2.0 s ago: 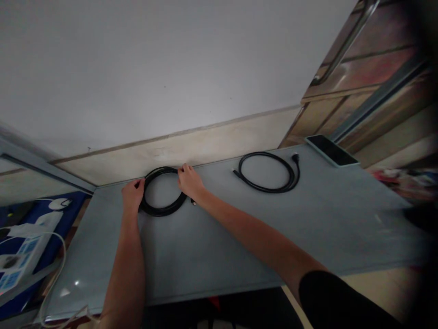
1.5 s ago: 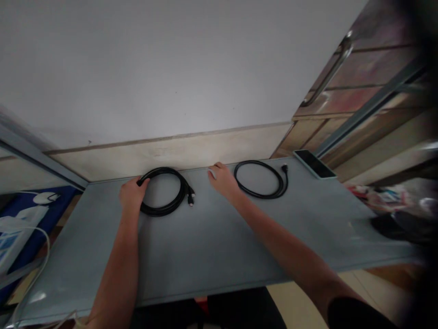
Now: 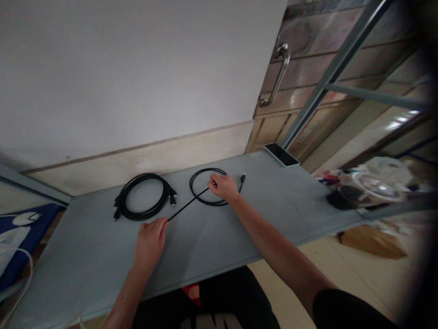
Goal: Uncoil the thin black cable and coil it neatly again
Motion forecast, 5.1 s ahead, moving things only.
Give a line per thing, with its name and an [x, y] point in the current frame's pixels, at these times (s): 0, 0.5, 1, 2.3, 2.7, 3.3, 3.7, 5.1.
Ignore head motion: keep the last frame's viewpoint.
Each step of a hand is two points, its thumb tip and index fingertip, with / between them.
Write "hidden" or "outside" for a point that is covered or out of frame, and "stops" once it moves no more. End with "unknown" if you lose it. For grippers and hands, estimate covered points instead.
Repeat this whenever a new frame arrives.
thin black cable: [208, 187] [213, 188] [213, 185] [201, 189] [199, 190] [203, 203] [204, 213] [201, 210]
left hand: [167, 225]/[170, 222] [155, 237]/[156, 234] [173, 209]/[174, 203] [161, 181]/[161, 187] [169, 185]/[169, 191] [176, 186]/[177, 184] [183, 190]/[186, 186] [172, 184]/[173, 180]
right hand: [211, 181]/[211, 182] [223, 173]/[221, 173] [221, 172]/[217, 169] [226, 166]/[227, 167] [234, 164]/[234, 166] [221, 175]/[218, 175] [209, 184]/[207, 185] [211, 177]/[205, 173]

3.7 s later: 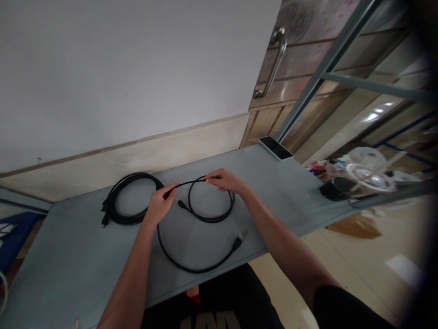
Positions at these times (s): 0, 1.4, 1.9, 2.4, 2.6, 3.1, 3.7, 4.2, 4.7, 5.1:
thin black cable: [201, 213] [198, 209] [199, 224] [196, 210] [195, 209] [211, 207] [210, 218] [205, 211] [201, 213] [208, 233]
left hand: [177, 190]/[180, 185] [166, 184]/[166, 179] [182, 192]/[186, 188] [155, 182]/[158, 180] [157, 183]/[159, 181] [182, 191]/[183, 189] [179, 190]/[182, 183] [150, 182]/[153, 178] [151, 182]/[155, 180] [183, 193]/[186, 189]
right hand: [206, 182]/[202, 183] [207, 174]/[200, 170] [203, 184]/[196, 183] [221, 162]/[217, 161] [223, 161]/[218, 159] [222, 158]/[222, 165] [205, 182]/[200, 187] [229, 164]/[227, 165] [231, 164]/[232, 163] [214, 180]/[213, 181]

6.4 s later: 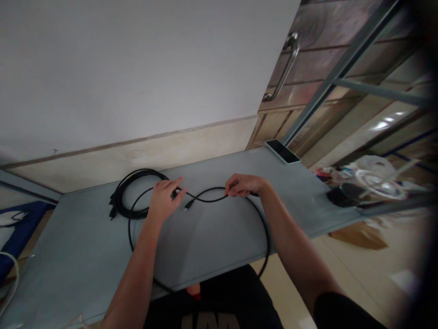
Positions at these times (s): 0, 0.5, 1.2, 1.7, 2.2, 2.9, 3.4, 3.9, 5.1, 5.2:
thin black cable: [199, 231] [188, 228] [181, 224] [182, 218] [190, 219] [210, 212] [212, 210] [214, 211] [218, 212] [218, 209]
left hand: [186, 190]/[184, 180] [187, 188]/[187, 185] [170, 181]/[170, 178] [171, 182]/[171, 181] [182, 187]/[182, 187] [159, 178]/[159, 176] [164, 179]/[165, 173] [172, 182]/[175, 180] [193, 189]/[195, 190] [191, 187]/[189, 182]
right hand: [228, 195]/[226, 195] [220, 183]/[219, 181] [212, 182]/[210, 180] [230, 163]/[229, 162] [226, 167]/[223, 166] [233, 162]/[233, 167] [227, 170]/[224, 172] [228, 164]/[229, 170] [209, 181]/[207, 186] [209, 177]/[209, 182]

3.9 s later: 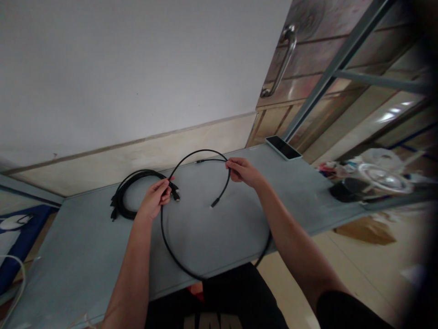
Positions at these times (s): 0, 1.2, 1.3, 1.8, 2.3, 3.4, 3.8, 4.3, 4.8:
thin black cable: [214, 210] [218, 211] [217, 208] [215, 212] [215, 210] [211, 199] [207, 201] [209, 212] [209, 211]
left hand: [171, 182]/[174, 180] [192, 189]/[195, 190] [190, 187]/[188, 182] [193, 190]/[195, 189] [194, 190]/[195, 191] [187, 190]/[188, 186] [183, 188]/[186, 185] [190, 191]/[192, 187] [190, 190]/[192, 186]
right hand: [226, 163]/[228, 168] [207, 180]/[206, 185] [208, 176]/[208, 181] [204, 186]/[198, 178] [203, 185]/[201, 185] [215, 169]/[213, 173] [210, 178]/[205, 176] [200, 187]/[199, 192] [201, 184]/[200, 189]

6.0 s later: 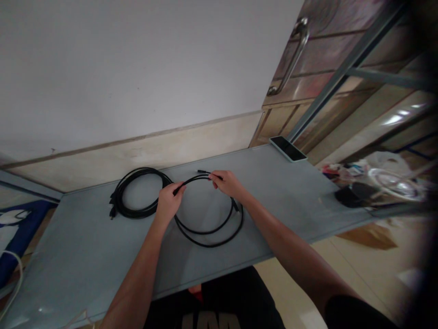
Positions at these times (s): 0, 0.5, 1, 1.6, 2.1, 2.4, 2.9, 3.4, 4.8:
thin black cable: [207, 208] [209, 215] [206, 201] [204, 211] [211, 197] [212, 195] [211, 214] [212, 198] [209, 229]
left hand: [185, 186]/[186, 183] [190, 189]/[192, 186] [186, 186]/[186, 181] [185, 188]/[187, 184] [190, 188]/[191, 187] [185, 187]/[188, 190] [191, 190]/[193, 188] [189, 189]/[190, 186] [192, 197]/[198, 190]
right hand: [209, 176]/[214, 186] [203, 186]/[199, 188] [222, 160]/[220, 168] [206, 181]/[203, 178] [227, 161]/[223, 164] [222, 162]/[222, 169] [206, 186]/[200, 183] [222, 166]/[218, 167] [201, 194]/[195, 183]

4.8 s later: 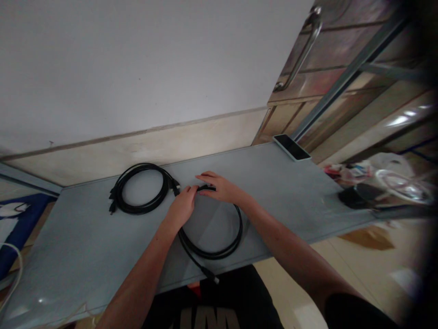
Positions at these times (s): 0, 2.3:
thin black cable: [209, 227] [152, 186]
left hand: [193, 194]/[199, 187] [126, 172]/[127, 169]
right hand: [202, 191]/[196, 180] [172, 175]/[167, 162]

